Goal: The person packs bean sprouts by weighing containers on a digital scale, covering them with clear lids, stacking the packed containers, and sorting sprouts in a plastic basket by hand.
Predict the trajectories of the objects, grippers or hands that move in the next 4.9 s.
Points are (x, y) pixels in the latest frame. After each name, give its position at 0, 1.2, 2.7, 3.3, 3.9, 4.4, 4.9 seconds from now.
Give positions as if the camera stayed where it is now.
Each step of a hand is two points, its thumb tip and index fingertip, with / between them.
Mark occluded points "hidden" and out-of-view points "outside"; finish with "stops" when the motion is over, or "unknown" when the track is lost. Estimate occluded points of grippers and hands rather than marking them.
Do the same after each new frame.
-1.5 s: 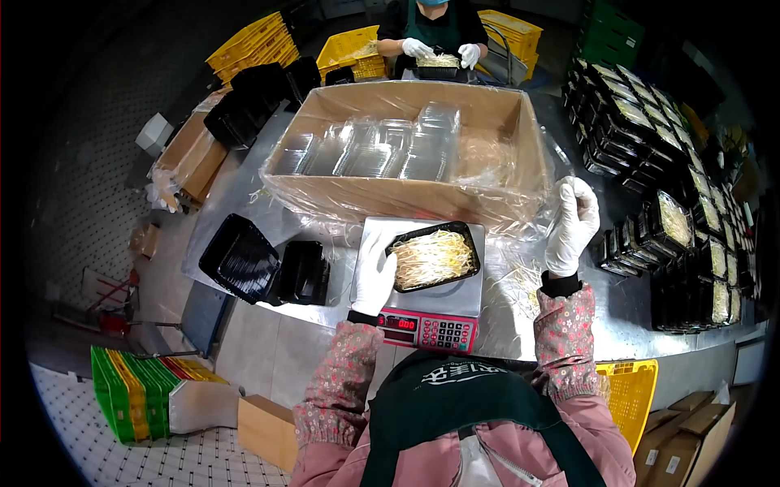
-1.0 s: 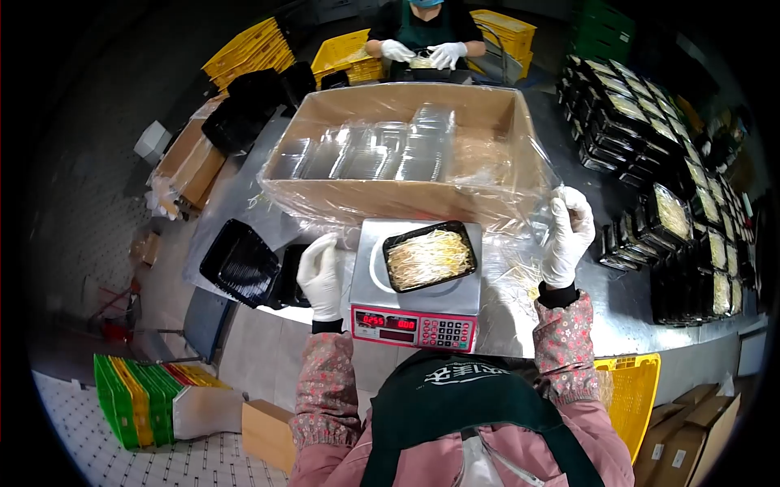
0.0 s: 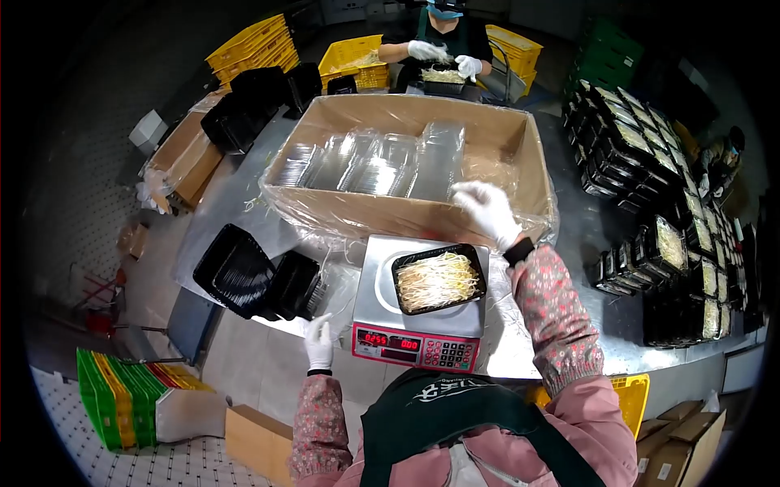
black tray of bean sprouts: (439, 279) (439, 279) (467, 281) (611, 322) (613, 312) stops
black plastic tray: (295, 285) (295, 285) (295, 285) (295, 285) (295, 285) (288, 280) (308, 252)
clear plastic lid: hidden (444, 273) (470, 280) (614, 320) (616, 311) stops
left hand: (325, 324)/(327, 317) (392, 284)/(382, 260) (422, 306)/(419, 301) (478, 278)/(473, 257) (545, 343)/(551, 320) (334, 280)/(309, 269) (308, 290)/(304, 285)
right hand: (458, 199)/(456, 191) (494, 269)/(476, 241) (506, 307)/(513, 307) (613, 331)/(615, 337) (600, 329)/(604, 326) (551, 316)/(553, 307) (524, 311)/(523, 304)

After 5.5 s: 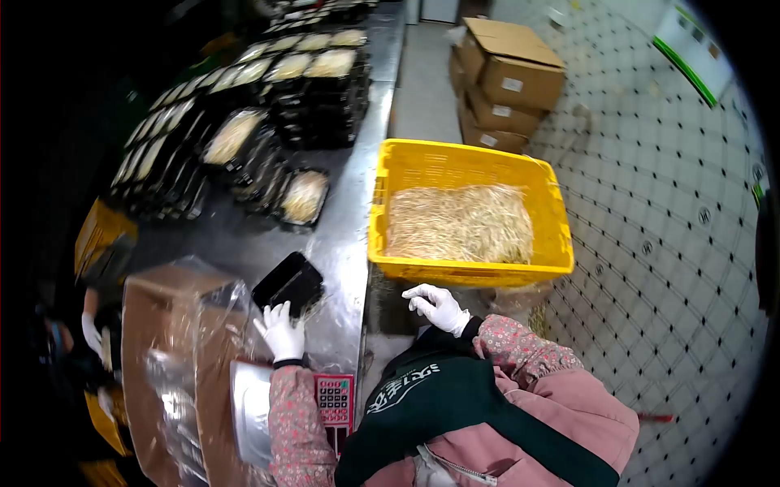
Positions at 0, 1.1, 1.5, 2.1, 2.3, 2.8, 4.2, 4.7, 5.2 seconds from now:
left hand: (300, 323)/(287, 304) (413, 233)/(412, 228) (407, 223)/(408, 218) (407, 214)/(408, 207) (414, 212)/(406, 198) (442, 260)/(444, 244) (449, 268)/(443, 233) (434, 233)/(430, 223) (433, 229)/(430, 209)
right hand: (414, 302)/(405, 296) (471, 224)/(488, 199) (477, 224)/(487, 197) (496, 191)/(492, 156) (492, 203)/(485, 171) (474, 275)/(457, 256) (473, 262)/(463, 227) (475, 222)/(465, 214) (457, 221)/(449, 193)

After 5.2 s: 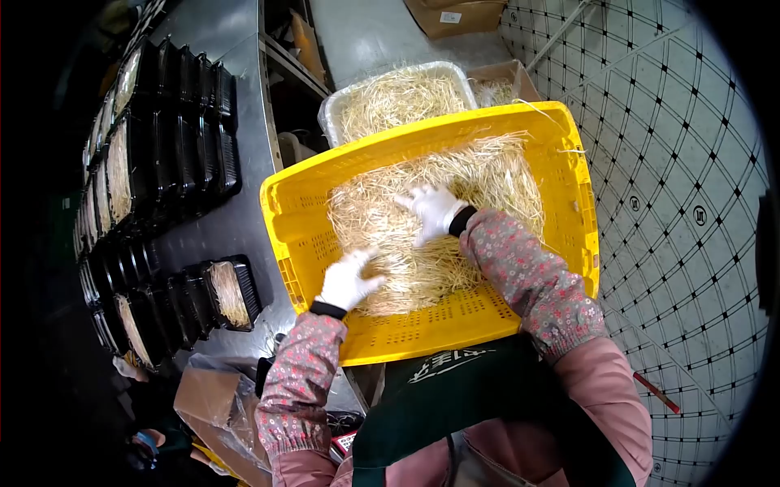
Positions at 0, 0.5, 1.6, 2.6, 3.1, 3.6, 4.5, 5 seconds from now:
left hand: (384, 286)/(374, 246) (406, 280)/(380, 224) (399, 288)/(388, 242) (402, 259)/(390, 241) (361, 234)/(348, 229) (311, 244)/(319, 233) (269, 413)/(263, 417) (276, 398)/(285, 395)
right hand: (420, 245)/(397, 194) (435, 279)/(421, 225) (428, 243)/(402, 191) (438, 172)/(441, 169) (461, 177)/(448, 156) (389, 212)/(387, 163) (409, 256)/(388, 195) (423, 251)/(399, 201)

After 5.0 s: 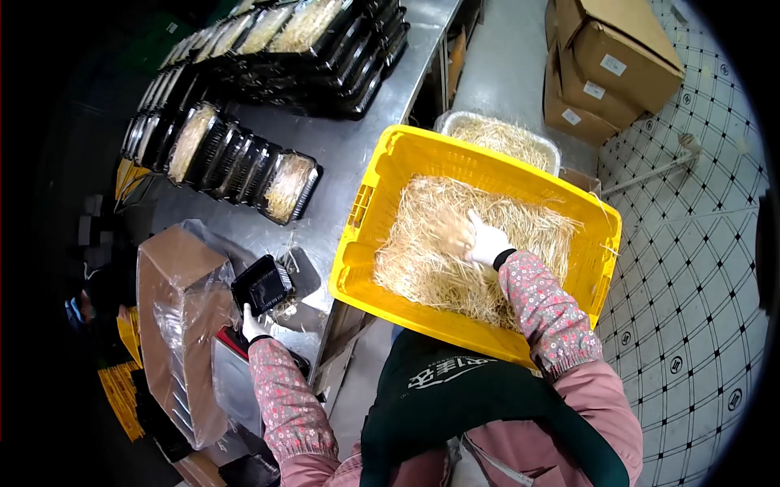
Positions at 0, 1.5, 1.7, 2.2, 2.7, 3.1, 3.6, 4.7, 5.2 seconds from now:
black plastic tray: (263, 285) (214, 393) (214, 393) (213, 395) (205, 409) (208, 404) (213, 390) (200, 402) (210, 388)
bunch of bean sprouts: (448, 231) (212, 396) (214, 390) (212, 390) (205, 408) (207, 404) (214, 383) (200, 394) (210, 377)
left hand: (244, 303)/(251, 307) (222, 394)/(204, 386) (222, 393)/(207, 383) (222, 393)/(206, 387) (198, 456)/(192, 448) (220, 402)/(198, 398) (226, 386)/(206, 381) (227, 398)/(195, 389) (217, 380)/(199, 371)
right hand: (467, 257)/(472, 212) (233, 399)/(203, 380) (227, 376)/(207, 364) (195, 351)/(196, 345) (245, 314)/(224, 295) (229, 402)/(192, 388) (210, 358)/(212, 354) (203, 394)/(185, 383) (177, 384)/(173, 367)

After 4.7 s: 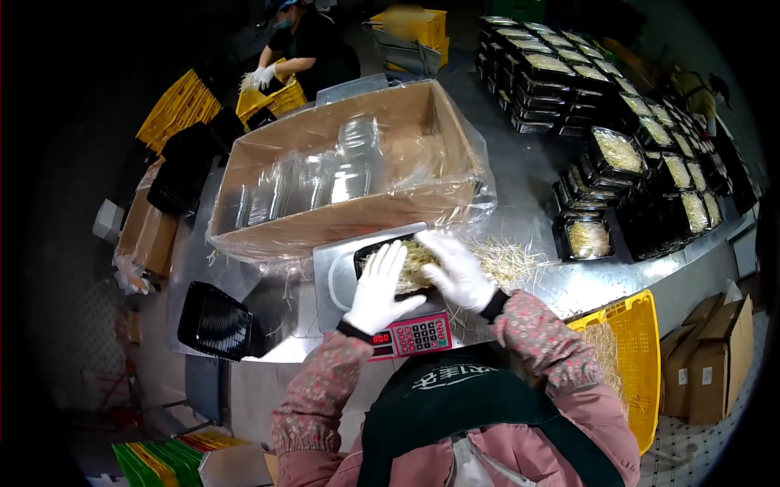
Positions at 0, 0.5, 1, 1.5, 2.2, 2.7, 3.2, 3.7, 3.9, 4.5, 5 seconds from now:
black plastic tray: (400, 268) (399, 262) (398, 264) (398, 264) (400, 264) (400, 263) (400, 264) (397, 264) (411, 267) (600, 232) (597, 230)
clear plastic lid: hidden hidden (352, 133) (393, 246) (399, 262) (400, 261) (400, 263) (397, 263) (411, 266) (602, 231) (599, 228)
bunch of bean sprouts: (414, 264) (417, 258) (398, 265) (398, 265) (400, 267) (400, 265) (401, 265) (397, 265) (410, 268) (601, 232) (599, 228)
left hand: (419, 297)/(402, 248) (425, 270)/(408, 236) (314, 284)/(314, 272) (340, 262)/(329, 239) (359, 262)/(357, 253) (359, 258)/(356, 252) (359, 254)/(357, 251) (369, 300)/(363, 294) (376, 300)/(373, 296) (458, 270)/(461, 258) (325, 309)/(309, 301)
right hand: (426, 271)/(423, 238) (385, 215)/(390, 196) (364, 150)/(365, 150) (445, 236)/(415, 220) (416, 232)/(419, 234) (415, 232)/(421, 236) (415, 233)/(422, 235) (440, 271)/(451, 270) (455, 281)/(464, 282) (604, 244)/(610, 250) (584, 272)/(583, 272)

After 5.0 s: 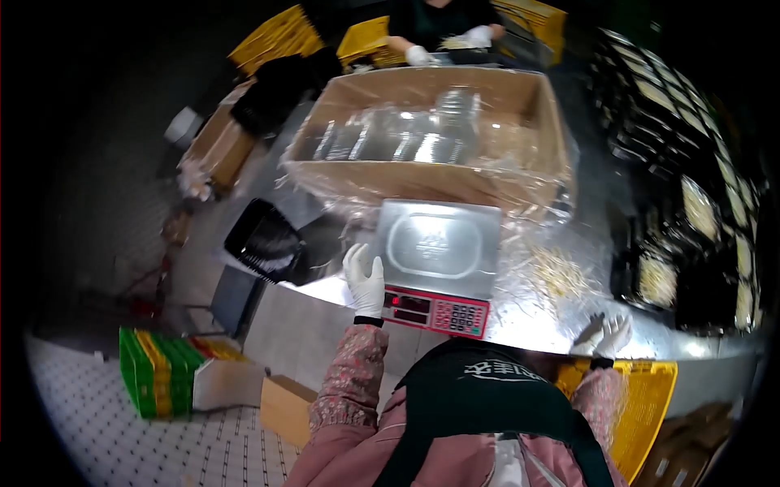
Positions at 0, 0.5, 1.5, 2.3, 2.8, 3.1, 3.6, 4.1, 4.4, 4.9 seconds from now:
black plastic tray: (262, 237) (255, 239) (571, 277) (568, 268) stops
left hand: (378, 260)/(365, 248) (253, 246)/(250, 243) (546, 293)/(561, 287) (610, 402)/(613, 399) (621, 395)/(625, 394) (632, 406)/(644, 396) (581, 413)/(593, 410) (605, 408)/(619, 386) (568, 409)/(604, 406) (587, 406)/(594, 410)
right hand: (629, 318)/(628, 316) (576, 268)/(576, 261) (533, 418)/(538, 410) (584, 466)/(592, 481) (585, 481)/(592, 486) (607, 466)/(635, 459) (571, 432)/(592, 425) (602, 423)/(615, 430) (568, 433)/(596, 435) (612, 460)/(617, 458)

